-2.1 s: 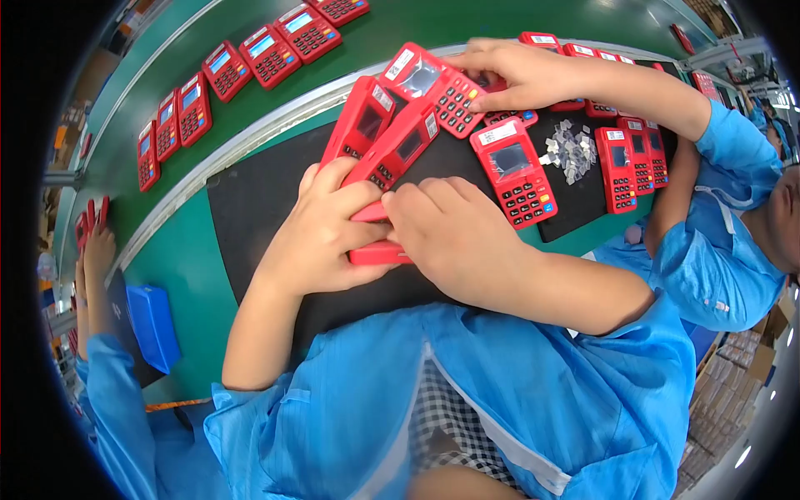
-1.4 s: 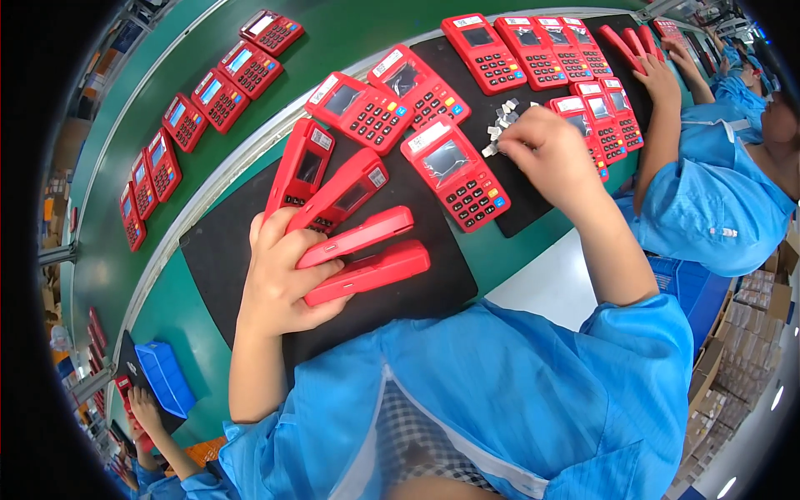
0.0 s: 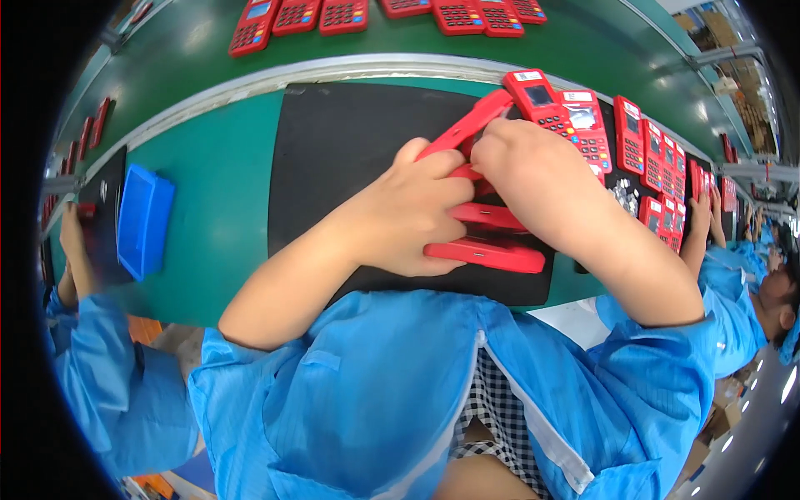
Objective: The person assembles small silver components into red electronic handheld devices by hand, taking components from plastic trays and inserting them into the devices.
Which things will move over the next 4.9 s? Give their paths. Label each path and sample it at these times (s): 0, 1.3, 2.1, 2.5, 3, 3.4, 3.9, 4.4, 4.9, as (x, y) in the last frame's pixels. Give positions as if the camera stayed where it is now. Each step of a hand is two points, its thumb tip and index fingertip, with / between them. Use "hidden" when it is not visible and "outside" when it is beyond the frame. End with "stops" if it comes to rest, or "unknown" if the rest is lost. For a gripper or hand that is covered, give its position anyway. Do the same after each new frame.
red handheld terminal: (469, 126) (449, 135) (440, 149) (423, 169) (447, 138) (515, 128) (482, 148) (444, 169) (437, 179)
red handheld terminal: (468, 172) (469, 179) (462, 192) (452, 199) (467, 188) (404, 186) (376, 198) (460, 208) (472, 218)
red handheld terminal: (488, 217) (462, 226) (467, 245) (472, 249) (469, 234) (399, 222) (381, 245) (451, 257) (461, 266)
red handheld terminal: (485, 256) (454, 259) (452, 276) (457, 279) (455, 263) (404, 264) (377, 278) (432, 283) (440, 291)
left hand: (450, 261)/(443, 241) (418, 264)/(431, 241) (413, 276)/(418, 255) (416, 281)/(415, 260) (417, 269)/(419, 250) (372, 293)/(366, 269) (348, 286)/(342, 267) (394, 279)/(400, 257) (404, 287)/(393, 265)
right hand: (487, 172)/(488, 163) (602, 192)/(602, 187) (480, 160)/(482, 154) (454, 171)/(451, 157) (480, 144)/(479, 93) (568, 88)/(542, 79) (536, 143)/(522, 126) (500, 162)/(488, 139) (458, 162)/(464, 157)

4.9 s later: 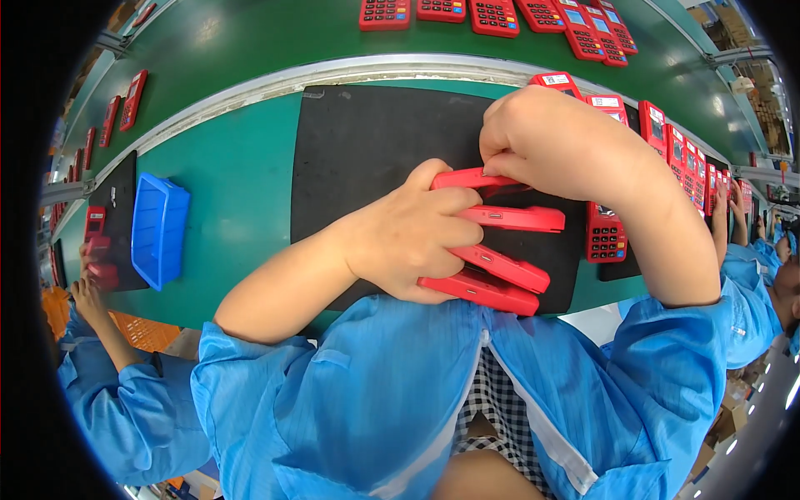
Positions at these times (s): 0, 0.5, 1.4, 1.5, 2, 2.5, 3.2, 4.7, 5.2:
red handheld terminal: (478, 180) (468, 172) (454, 160) (445, 161) (431, 155) (430, 153) (435, 153) (444, 151) (426, 171)
red handheld terminal: (510, 219) (457, 202) (459, 203) (452, 203) (434, 195) (435, 194) (441, 192) (468, 194) (461, 206)
red handheld terminal: (500, 266) (477, 248) (446, 250) (441, 252) (425, 241) (425, 239) (433, 237) (471, 245) (474, 257)
red handheld terminal: (479, 291) (465, 277) (438, 278) (434, 282) (416, 267) (416, 267) (426, 265) (461, 276) (460, 288)
red handheld terminal: hidden hidden (591, 206) (587, 211) (550, 216) (570, 240) stops
black tweezers: hidden hidden hidden hidden hidden hidden (765, 205) (576, 105) (457, 94)
left hand: (442, 288)/(433, 266) (428, 270)/(451, 247) (409, 283)/(420, 254) (406, 285)/(417, 256) (389, 270)/(391, 245) (393, 270)/(393, 247) (400, 268)/(403, 249) (425, 279)/(412, 260) (427, 289)/(405, 271)
right hand: (499, 163)/(503, 158) (473, 177)/(449, 160) (575, 228)/(602, 223) (568, 236)/(594, 226) (499, 267)/(538, 211) (692, 230)/(703, 232) (731, 227)/(733, 228) (534, 122)/(528, 116) (439, 148)/(430, 131)

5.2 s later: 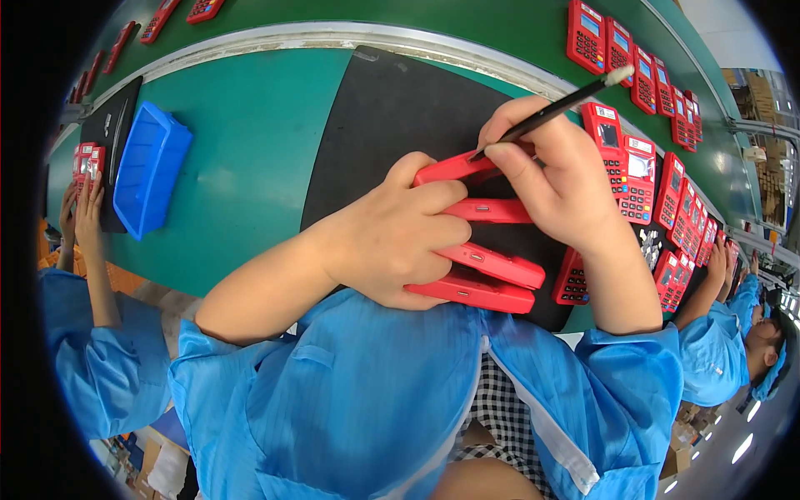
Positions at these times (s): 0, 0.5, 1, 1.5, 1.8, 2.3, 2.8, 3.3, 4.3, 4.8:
red handheld terminal: (460, 166) (471, 157) (482, 155) (483, 154) (472, 156) (458, 161) (484, 143) (487, 144) (494, 133) (509, 168)
red handheld terminal: (488, 210) (495, 205) (480, 207) (476, 206) (489, 205) (486, 207) (494, 193) (502, 195) (514, 188) (540, 227)
red handheld terminal: (491, 264) (489, 261) (486, 262) (484, 260) (492, 261) (491, 260) (476, 246) (468, 245) (496, 241) (563, 257)
red handheld terminal: (471, 292) (468, 290) (469, 291) (470, 289) (471, 291) (468, 288) (465, 282) (462, 281) (449, 260) (524, 201)
black tweezers: (554, 111) (590, 133) (575, 177) (570, 186) (590, 139) (530, 104) (567, 238) (559, 263) (485, 362) (632, 276)
left hand: (435, 288)/(419, 266) (432, 285)/(421, 264) (427, 288)/(430, 265) (437, 285)/(420, 263) (436, 285)/(422, 263) (429, 287)/(425, 263) (429, 275)/(434, 254) (437, 276)/(435, 256) (445, 262)/(435, 242) (446, 189)/(482, 187)
right hand: (490, 150)/(488, 130) (525, 162)/(524, 144) (504, 203)/(507, 193) (499, 207)/(499, 193) (505, 180)/(501, 161) (488, 146)/(482, 141) (512, 227)/(517, 211) (493, 246)/(494, 236) (473, 284)/(470, 275) (575, 247)/(580, 233)

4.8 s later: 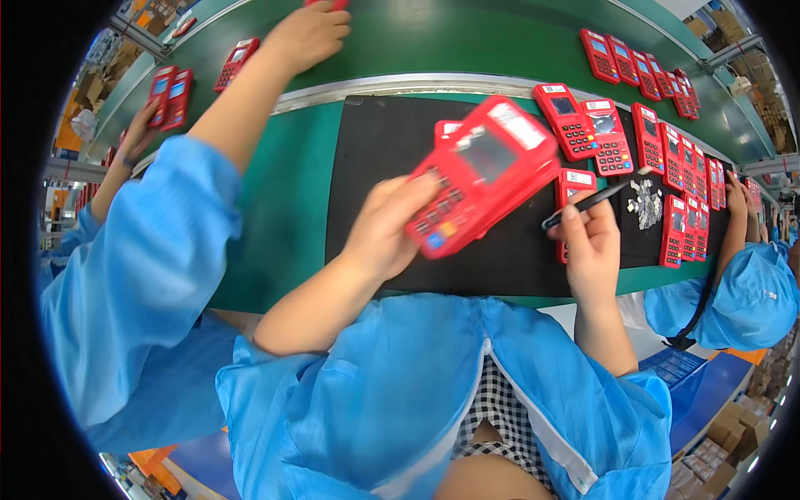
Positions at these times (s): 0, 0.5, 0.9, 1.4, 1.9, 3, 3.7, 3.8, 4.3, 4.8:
red handheld terminal: (506, 194) (451, 180) (460, 166) (489, 179) (488, 163) (522, 163) (520, 154) stops
red handheld terminal: (494, 185) (380, 201) (366, 174) (419, 161) stops
red handheld terminal: (479, 172) (359, 205) (309, 217) (303, 167) (358, 160) (369, 157) stops
black tweezers: (595, 199) (527, 167) (527, 167) (527, 167) (527, 167) hidden hidden hidden hidden hidden
left hand: (411, 178)/(448, 176) (325, 221)/(342, 204) (277, 231)/(294, 228) (281, 181)/(313, 188) (329, 177)/(334, 195) (388, 221)/(389, 185) (410, 228)/(426, 169) (415, 228)/(432, 170) (411, 225)/(431, 174) (409, 223)/(430, 173)
right hand: (560, 213)/(562, 199) (463, 188)/(487, 144) (364, 182)/(355, 128) (479, 192)/(496, 139) (467, 218)/(513, 138) (527, 215)/(546, 167) (474, 231)/(501, 169) stops

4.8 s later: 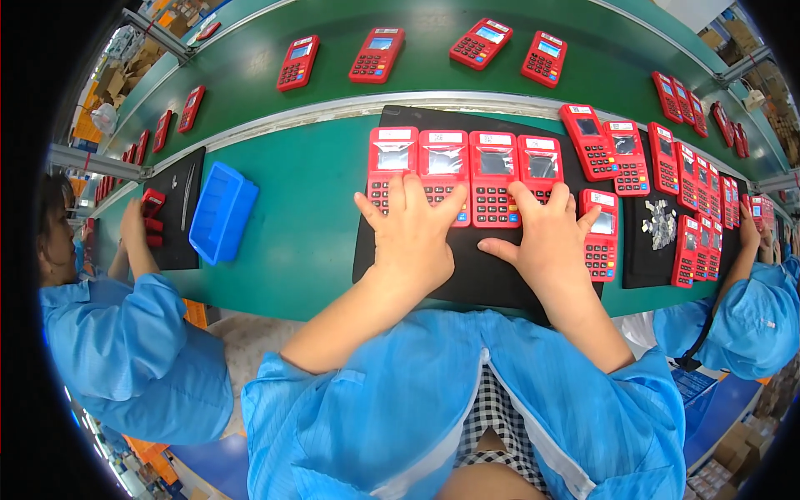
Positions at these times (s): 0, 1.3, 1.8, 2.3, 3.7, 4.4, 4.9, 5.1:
red handheld terminal: (495, 179) (495, 179) (495, 179) (492, 182) (356, 51) (493, 48) stops
red handheld terminal: (540, 175) (540, 175) (540, 175) (540, 183) (397, 37) (536, 52) stops
red handheld terminal: (444, 177) (444, 177) (444, 177) (443, 180) (307, 72) (437, 37) stops
red handheld terminal: (392, 171) (392, 171) (392, 171) (393, 177) (304, 45) (393, 39) stops
red handheld terminal: (589, 142) (589, 142) (589, 142) (589, 142) (589, 142) (589, 142) (582, 121) (574, 114)
red handheld terminal: (628, 157) (628, 157) (628, 157) (628, 157) (628, 157) (621, 150) (616, 144) (634, 142)
left hand: (431, 236)/(453, 188) (431, 236)/(457, 187) (426, 241)/(454, 190) (401, 190)/(370, 173) (294, 49)/(306, 51) (320, 52)/(324, 59) (587, 132)/(553, 121) (560, 94)/(549, 101)
right hand: (492, 245)/(520, 188) (496, 247)/(523, 191) (499, 242)/(524, 187) (530, 193)/(571, 157) (400, 33)/(404, 44) (561, 81)/(566, 85) (597, 148)/(617, 147) (610, 137)/(607, 139)

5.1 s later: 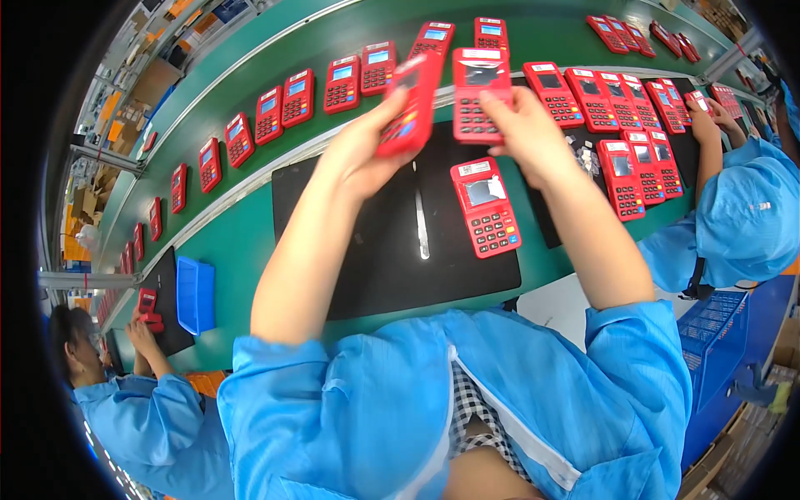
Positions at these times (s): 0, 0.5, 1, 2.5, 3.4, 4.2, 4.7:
red handheld terminal: (485, 206) (460, 205) (351, 192) (391, 228) (389, 210) (361, 222) (385, 214)
red handheld terminal: (410, 104) (334, 225) (378, 284) (393, 285) (384, 266) (389, 265) (383, 272)
red handheld terminal: (481, 95) (327, 196) (381, 256) (403, 258) (396, 253) stops
red handheld terminal: (621, 179) (621, 179) (621, 179) (365, 182) (375, 185) (347, 206) (371, 189)
left hand: (403, 92)/(410, 100) (337, 252)/(330, 221) (353, 291)/(358, 273) (378, 303)/(378, 279) (361, 283)/(362, 259) (370, 282)/(374, 257) (359, 288)/(364, 262)
right hand: (470, 102)/(481, 104) (422, 187)/(441, 156) (363, 173)/(394, 159) (355, 191)/(384, 167) (546, 153)/(550, 146) (369, 209)/(363, 196) (530, 148)/(534, 143)

